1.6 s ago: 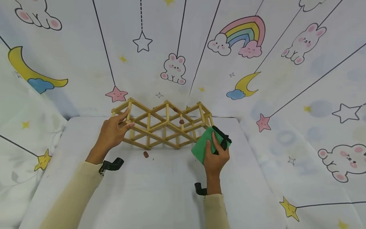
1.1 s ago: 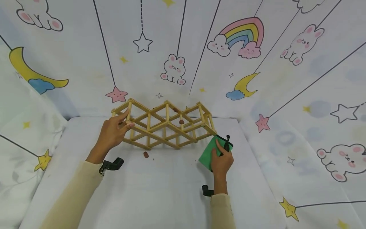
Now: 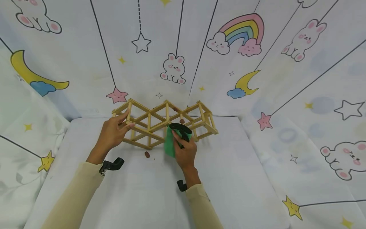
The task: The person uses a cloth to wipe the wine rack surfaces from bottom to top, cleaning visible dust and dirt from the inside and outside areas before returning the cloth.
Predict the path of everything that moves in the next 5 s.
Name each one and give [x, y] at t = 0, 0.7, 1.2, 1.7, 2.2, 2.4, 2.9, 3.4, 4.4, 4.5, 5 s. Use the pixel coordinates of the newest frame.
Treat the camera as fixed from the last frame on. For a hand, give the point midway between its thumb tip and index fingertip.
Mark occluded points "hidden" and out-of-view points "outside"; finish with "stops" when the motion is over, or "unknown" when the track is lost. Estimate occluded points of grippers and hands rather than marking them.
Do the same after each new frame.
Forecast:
green cloth with black trim: [177, 139] [190, 157] [187, 157] [185, 157] [181, 158] [172, 152] [179, 148] [171, 155] [153, 148] [151, 147] [170, 159]
right hand: [174, 136] [191, 148] [188, 147] [186, 147] [178, 150] [172, 143] [177, 142] [172, 144] [151, 143] [150, 144] [167, 150]

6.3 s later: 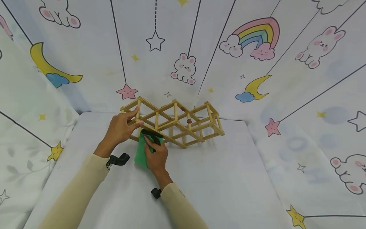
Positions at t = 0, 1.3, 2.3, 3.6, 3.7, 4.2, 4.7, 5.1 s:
green cloth with black trim: [148, 148] [155, 161] [157, 159] [178, 154] [180, 152] [189, 156] [209, 141] [212, 128]
right hand: [145, 142] [153, 152] [159, 150] [177, 149] [179, 149] [187, 150] [208, 133] [210, 120]

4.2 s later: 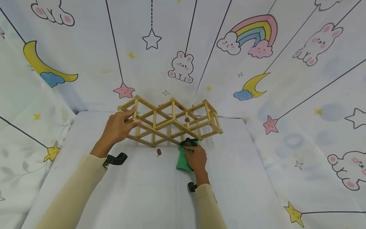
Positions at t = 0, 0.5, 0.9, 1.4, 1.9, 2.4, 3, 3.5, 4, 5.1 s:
green cloth with black trim: [188, 155] [207, 140] [210, 127] [208, 136] [207, 149] [225, 154] [228, 163] [228, 163] [231, 159] [227, 135]
wooden lattice wine rack: [170, 123] [170, 123] [170, 122] [166, 130] [161, 140] [159, 142] stops
left hand: [138, 114] [138, 114] [138, 114] [132, 122] [123, 135] [128, 137] [167, 142] stops
right hand: [185, 149] [206, 132] [208, 119] [206, 128] [204, 142] [222, 144] [219, 155] [220, 156] [223, 152] [223, 128]

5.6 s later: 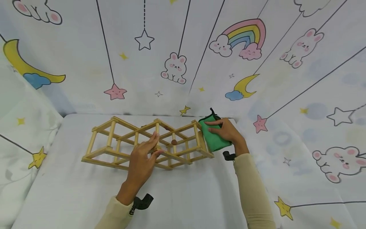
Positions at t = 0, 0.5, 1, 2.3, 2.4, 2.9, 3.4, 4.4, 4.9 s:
green cloth with black trim: [215, 132] [214, 133] [206, 128] [207, 133] [209, 125] [205, 121] [175, 126] [180, 128] [183, 131]
right hand: [207, 126] [207, 127] [202, 121] [200, 130] [201, 125] [197, 114] [166, 121] [171, 125] [172, 131]

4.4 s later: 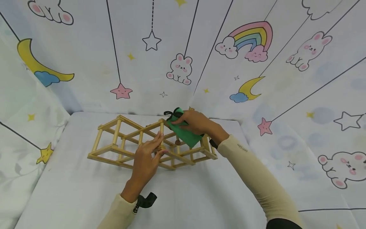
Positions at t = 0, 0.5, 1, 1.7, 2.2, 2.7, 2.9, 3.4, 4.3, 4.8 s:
green cloth with black trim: [185, 128] [187, 131] [188, 133] [196, 118] [195, 125] [190, 122] [188, 121] [187, 122] [185, 132] [183, 130]
right hand: [176, 125] [176, 131] [177, 132] [188, 113] [189, 119] unknown

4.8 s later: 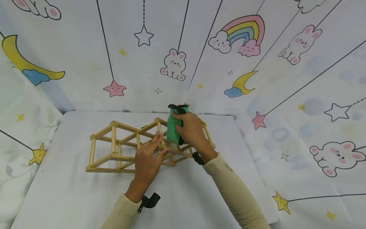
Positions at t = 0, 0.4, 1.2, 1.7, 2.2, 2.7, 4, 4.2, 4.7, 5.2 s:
green cloth with black trim: [178, 126] [178, 131] [198, 146] [195, 157] [194, 163] [186, 169] [177, 163] [187, 165] [187, 164] [182, 164]
right hand: [173, 119] [174, 126] [195, 135] [193, 147] [192, 152] [188, 155] [175, 153] [181, 155] stops

